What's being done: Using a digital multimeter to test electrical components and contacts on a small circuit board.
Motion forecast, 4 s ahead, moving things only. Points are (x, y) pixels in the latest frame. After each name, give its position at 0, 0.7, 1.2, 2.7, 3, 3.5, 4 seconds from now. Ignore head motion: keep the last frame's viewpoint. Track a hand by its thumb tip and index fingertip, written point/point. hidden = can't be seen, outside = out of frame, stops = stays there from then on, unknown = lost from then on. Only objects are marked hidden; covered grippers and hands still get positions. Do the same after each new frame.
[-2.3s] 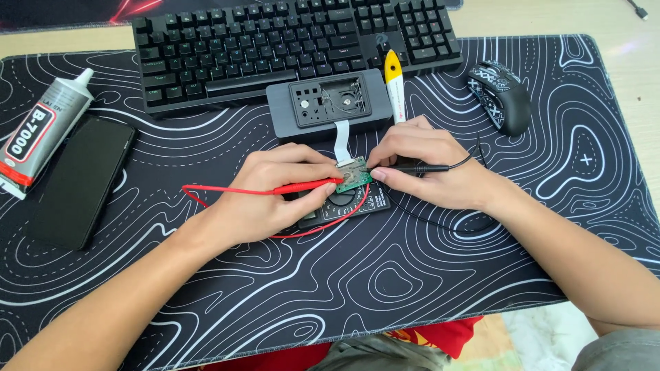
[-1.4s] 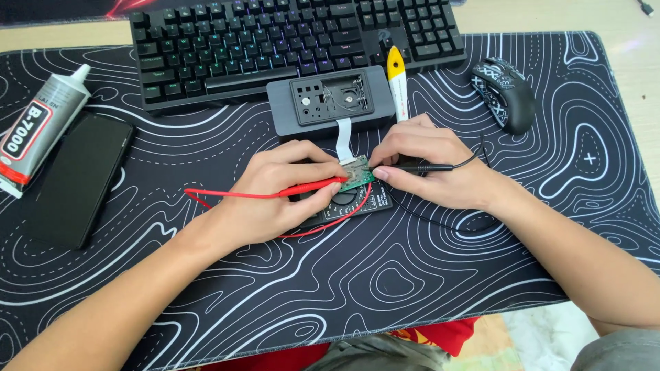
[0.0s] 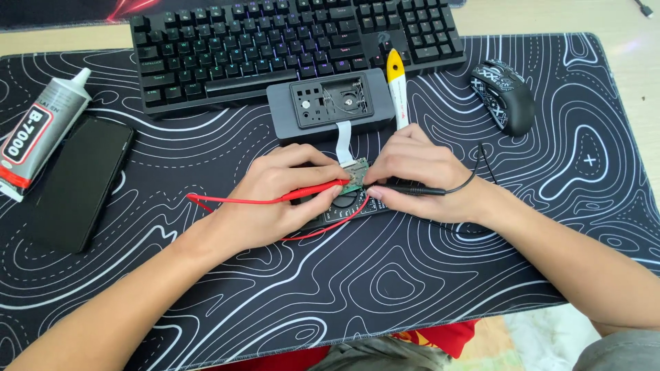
black multimeter probe: (409, 190) (415, 183) (413, 176) stops
right hand: (367, 190)/(359, 187) (372, 185)/(364, 182) (371, 177)/(366, 173) stops

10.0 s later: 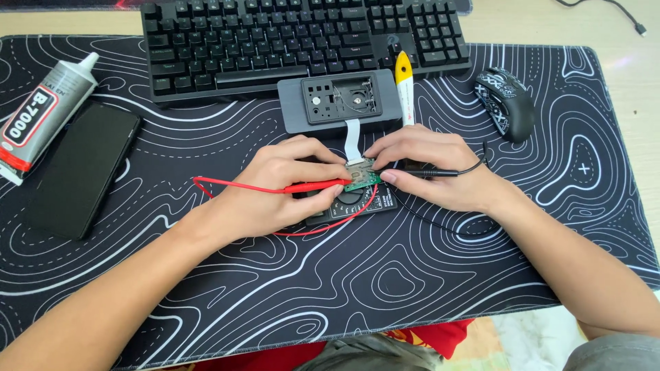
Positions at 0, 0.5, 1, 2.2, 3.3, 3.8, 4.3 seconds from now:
red multimeter probe: (317, 185) (314, 183) (313, 189) (326, 196) (313, 185) stops

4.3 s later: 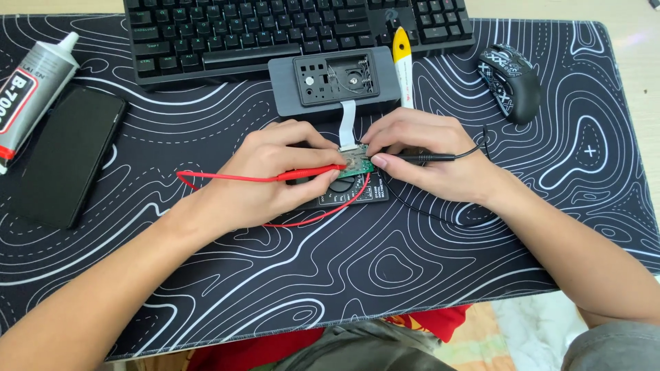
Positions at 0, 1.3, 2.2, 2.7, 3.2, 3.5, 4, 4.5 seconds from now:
black multimeter probe: (417, 158) (416, 158) (415, 160) (417, 161) (415, 158) (415, 156) (409, 136) (402, 145)
right hand: (375, 159)/(368, 156) (375, 161)/(368, 157) (375, 163)/(367, 157) (378, 164)/(370, 159) (373, 164)/(367, 159) (375, 156)/(367, 153) (380, 146)/(372, 138) (374, 153)/(365, 149)

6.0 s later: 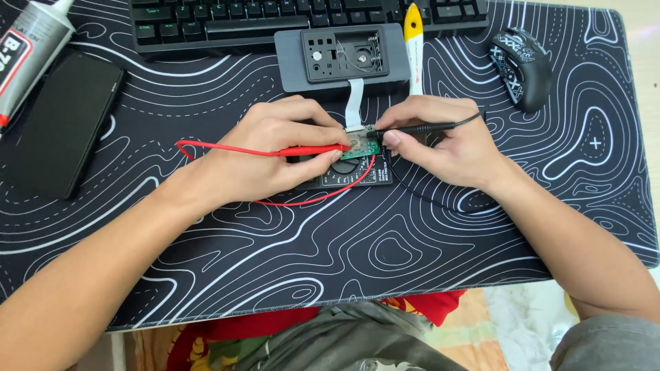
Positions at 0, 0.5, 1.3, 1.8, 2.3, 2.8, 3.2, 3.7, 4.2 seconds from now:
black multimeter probe: (412, 129) (419, 123) (423, 115) (425, 122) (423, 137) (422, 141) (419, 147) stops
right hand: (385, 136)/(378, 125) (391, 129)/(385, 123) (395, 122)/(386, 118) (396, 130)/(390, 121) (393, 136)/(388, 130) (393, 138)/(386, 133) (385, 144)/(386, 137) stops

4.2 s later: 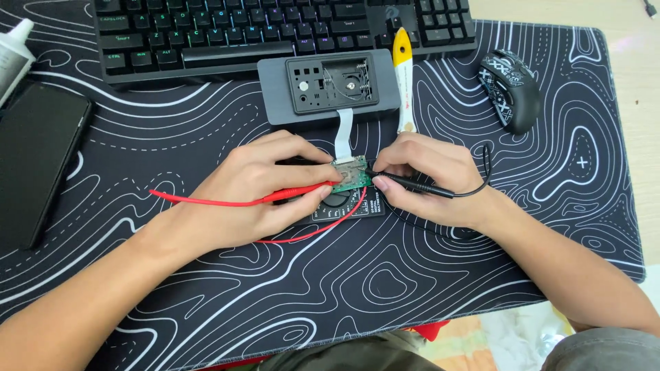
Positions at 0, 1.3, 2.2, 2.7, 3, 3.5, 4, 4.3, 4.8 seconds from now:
red multimeter probe: (298, 191) (295, 188) (302, 193) (302, 193) (305, 194) (307, 195) (307, 202) stops
black multimeter probe: (412, 184) (401, 183) (400, 179) (402, 174) (403, 169) (404, 169) (404, 169) (408, 169) (407, 177)
right hand: (377, 179)/(378, 171) (370, 176)/(366, 165) (367, 177)/(361, 163) (369, 176)/(364, 163) (372, 173)/(368, 162) (370, 173)/(363, 160) (372, 172)/(365, 161) (374, 166)/(366, 159) (373, 176)/(364, 168)

